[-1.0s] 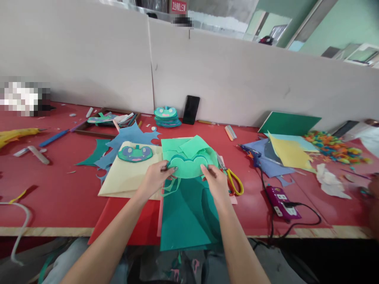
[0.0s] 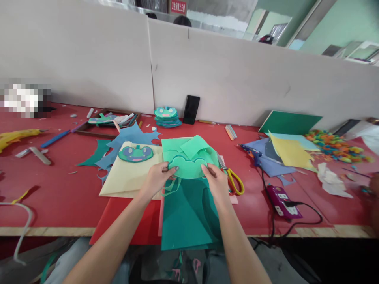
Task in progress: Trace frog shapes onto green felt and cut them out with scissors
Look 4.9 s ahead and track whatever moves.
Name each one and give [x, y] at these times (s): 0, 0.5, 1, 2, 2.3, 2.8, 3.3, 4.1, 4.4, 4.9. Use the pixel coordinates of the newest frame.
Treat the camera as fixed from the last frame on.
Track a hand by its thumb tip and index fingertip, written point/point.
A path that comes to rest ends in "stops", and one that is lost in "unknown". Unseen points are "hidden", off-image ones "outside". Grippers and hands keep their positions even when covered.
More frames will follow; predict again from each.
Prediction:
light green frog-shaped template: [187, 167] [187, 167] [186, 167] [186, 167] [180, 162] [189, 167] stops
left hand: [180, 168]/[176, 171] [180, 168]/[177, 170] [183, 169]/[183, 167] [183, 169]/[183, 166] [178, 164]/[178, 161] [183, 167]/[183, 167] [179, 165]/[178, 170] [180, 165]/[179, 166] stops
right hand: [203, 167]/[201, 167] [202, 167]/[202, 170] [201, 167]/[202, 163] [198, 167]/[194, 167] [219, 165]/[218, 162] [203, 168]/[209, 178] stops

